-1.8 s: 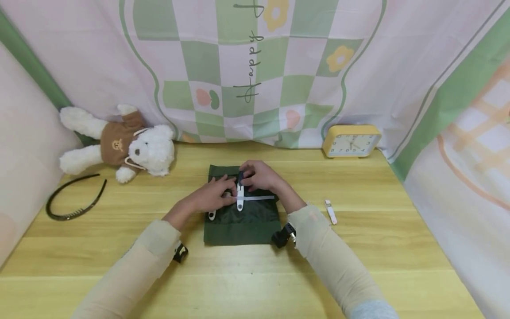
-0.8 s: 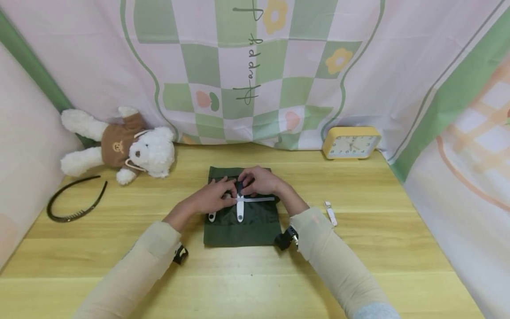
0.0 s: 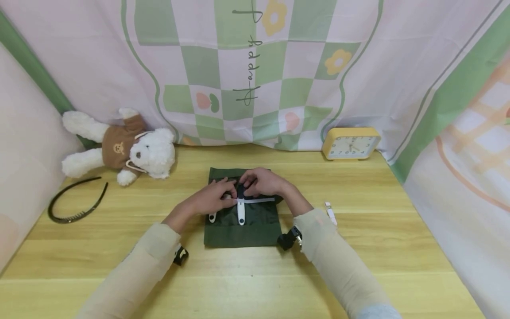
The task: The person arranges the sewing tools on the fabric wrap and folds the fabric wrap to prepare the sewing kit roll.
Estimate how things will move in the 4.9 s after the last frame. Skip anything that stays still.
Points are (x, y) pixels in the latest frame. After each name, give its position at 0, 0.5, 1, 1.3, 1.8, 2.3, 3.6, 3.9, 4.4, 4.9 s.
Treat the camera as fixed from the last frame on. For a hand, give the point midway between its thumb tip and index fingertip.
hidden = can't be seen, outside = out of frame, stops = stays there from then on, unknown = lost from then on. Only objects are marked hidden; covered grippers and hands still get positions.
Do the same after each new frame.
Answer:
pink patterned clipper: hidden (311, 216) (311, 216) (311, 216) (311, 216) (310, 214) (289, 180) (279, 178) (267, 176) (260, 177)
left hand: (246, 200) (249, 198) (255, 196) (256, 198) (259, 201) unknown
right hand: (253, 188) (281, 178) (299, 189) (310, 198) (317, 209) (317, 207) (300, 169) (291, 168) (279, 165) (272, 167)

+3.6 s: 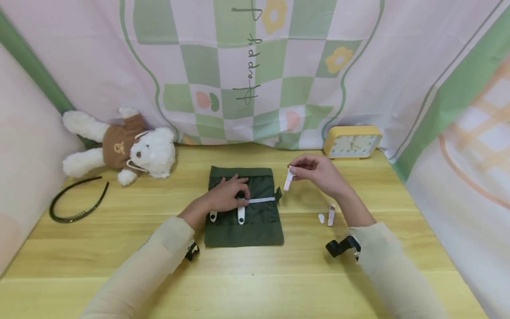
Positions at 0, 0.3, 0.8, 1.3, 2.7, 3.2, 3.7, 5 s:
pink patterned clipper: (289, 179) (279, 178) (267, 176) (261, 177) (252, 188) (251, 193) (251, 200) (252, 205)
right hand: (301, 168) (292, 167) (279, 164) (272, 166) (261, 178) (260, 184) (260, 189) (262, 194)

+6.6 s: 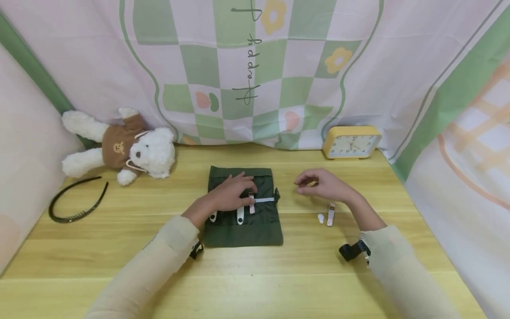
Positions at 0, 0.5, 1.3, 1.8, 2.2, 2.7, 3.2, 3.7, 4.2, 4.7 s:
small white needle threader: (320, 218) (320, 218) (319, 217) (316, 214) (315, 211) (311, 203) (301, 191) (286, 181) (272, 183) (267, 183)
right hand: (307, 188) (320, 202) (326, 212) (326, 212) (326, 213) (321, 205) (313, 192) (297, 179) (284, 180) (278, 180)

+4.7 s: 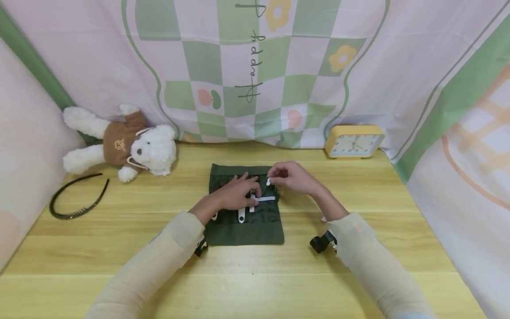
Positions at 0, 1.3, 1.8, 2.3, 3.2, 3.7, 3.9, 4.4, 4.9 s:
small white needle threader: (269, 182) (261, 185) (261, 188) (261, 189) (261, 191) stops
right hand: (280, 179) (272, 182) (271, 187) (272, 187) (273, 190) (274, 188) (274, 189) (272, 192) (273, 194)

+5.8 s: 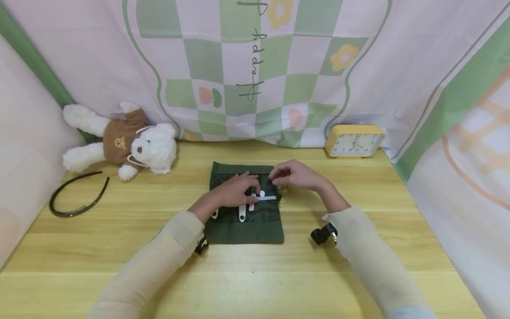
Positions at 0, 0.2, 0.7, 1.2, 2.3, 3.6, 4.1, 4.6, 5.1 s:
white patterned clipper: (325, 217) (325, 217) (325, 217) (325, 217) (332, 213) (309, 187) (294, 180) (286, 179) (280, 180)
left hand: (269, 199) (270, 198) (275, 194) (279, 194) (279, 196) (276, 200) stops
right hand: (282, 180) (291, 180) (312, 186) (329, 196) (346, 211) (323, 186) (308, 176) (299, 174) (292, 175)

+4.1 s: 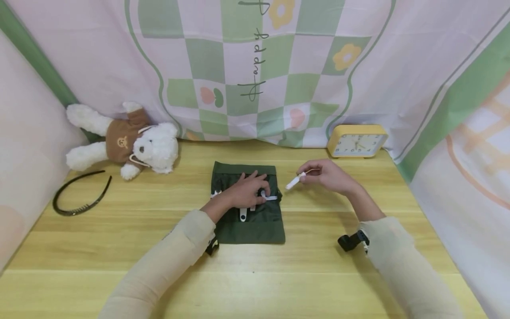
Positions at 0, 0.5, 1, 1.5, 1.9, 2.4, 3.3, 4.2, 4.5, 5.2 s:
white patterned clipper: (296, 181) (288, 179) (282, 180) (275, 183) (273, 187) (272, 191) (271, 197) stops
right hand: (310, 177) (301, 174) (294, 175) (288, 177) (284, 180) (282, 182) (282, 187) (294, 185) (301, 192) (303, 210)

